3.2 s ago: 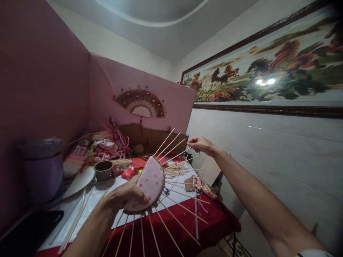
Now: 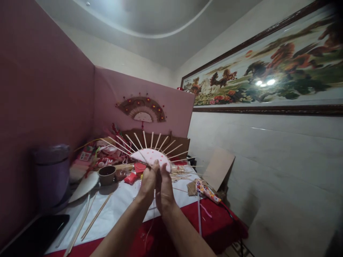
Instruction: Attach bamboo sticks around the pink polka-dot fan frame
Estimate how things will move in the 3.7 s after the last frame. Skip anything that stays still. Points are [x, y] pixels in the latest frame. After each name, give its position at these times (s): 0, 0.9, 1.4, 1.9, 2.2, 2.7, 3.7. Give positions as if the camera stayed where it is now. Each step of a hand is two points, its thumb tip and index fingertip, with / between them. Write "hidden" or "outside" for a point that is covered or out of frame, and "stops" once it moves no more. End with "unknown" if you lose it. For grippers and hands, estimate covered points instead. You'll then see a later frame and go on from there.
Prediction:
pink polka-dot fan frame with bamboo ribs: [151, 158] [153, 169] [156, 171] [159, 170] [163, 165] stops
thin tan twine: hidden [146, 196] [154, 196] [156, 191] [168, 197] [149, 194] [141, 208]
right hand: [163, 164]/[155, 162] [160, 163]/[156, 163] [161, 162]/[156, 165] [165, 162]/[159, 164] [170, 159]/[165, 160] [164, 158]/[162, 157] [156, 163]/[155, 162]

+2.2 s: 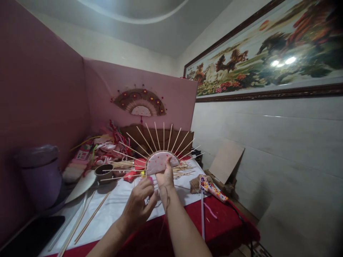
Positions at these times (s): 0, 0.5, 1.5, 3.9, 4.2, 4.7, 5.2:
pink polka-dot fan frame with bamboo ribs: [161, 162] [159, 160] [158, 162] [173, 160] [170, 159] [169, 158] [173, 158]
thin tan twine: [163, 200] [144, 195] [136, 210] [155, 220] [155, 211] [147, 208] [127, 170]
left hand: [157, 191]/[156, 202] [145, 172]/[145, 181] [138, 170]/[137, 175] unknown
right hand: [168, 155]/[163, 157] [162, 155]/[159, 154] [153, 161]/[152, 159] [169, 156]/[166, 157] [166, 157]/[162, 157] [166, 156]/[161, 156] [170, 156]/[166, 157]

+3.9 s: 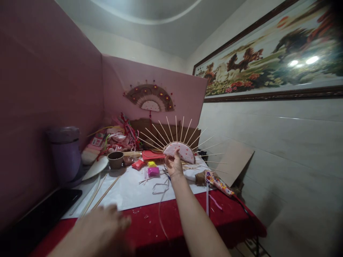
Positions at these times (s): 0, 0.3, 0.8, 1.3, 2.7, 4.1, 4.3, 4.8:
thin tan twine: [160, 203] [161, 193] [154, 190] [137, 153] [137, 166] [109, 184] [150, 160] [166, 170]

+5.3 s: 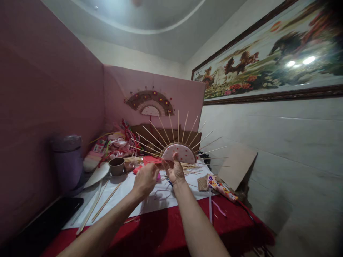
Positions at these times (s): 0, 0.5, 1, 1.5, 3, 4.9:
pink polka-dot fan frame with bamboo ribs: [178, 153] [177, 153] [175, 155] [172, 156] [170, 156] [175, 155]
thin tan twine: [147, 200] [146, 195] [143, 200] [154, 167] [128, 187] [113, 202]
left hand: [158, 170]/[158, 173] [161, 159]/[159, 161] [159, 160]/[156, 161] [158, 162]/[159, 162] [154, 163]/[155, 165] [130, 156]/[130, 157]
right hand: [176, 151]/[172, 151] [173, 152]/[168, 152] [173, 153]/[167, 153] [170, 154]/[165, 155] [163, 156]/[161, 158] [168, 156]/[167, 159]

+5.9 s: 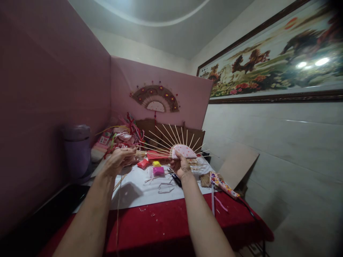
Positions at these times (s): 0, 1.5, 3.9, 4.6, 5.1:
thin tan twine: [120, 190] [119, 208] [122, 192] stops
left hand: [138, 150]/[131, 154] [144, 157]/[139, 161] [131, 148]/[130, 151] [138, 145]/[138, 148] [134, 144]/[136, 146]

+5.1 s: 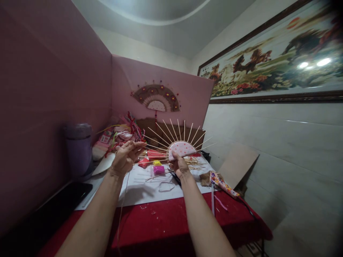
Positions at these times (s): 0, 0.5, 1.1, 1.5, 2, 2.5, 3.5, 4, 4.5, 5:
thin tan twine: [125, 190] [137, 187] [152, 170] [157, 171] [155, 166] [148, 160] [146, 165] [132, 166] [138, 175] [163, 160]
left hand: [135, 143]/[137, 145] [152, 152]/[152, 155] [167, 128]/[165, 132] [175, 127]/[172, 131] [169, 126]/[167, 130] [158, 127]/[155, 128] [149, 140]/[150, 143] [139, 139]/[140, 140] [148, 153]/[149, 155] [164, 158]/[162, 161]
right hand: [172, 152]/[172, 154] [171, 152]/[171, 154] [170, 151]/[170, 153] [170, 151]/[169, 153] [170, 151]/[170, 153] [166, 153]/[167, 153] [169, 152]/[171, 153] [174, 152]/[174, 153] [178, 150]/[177, 149] [176, 150]/[176, 149]

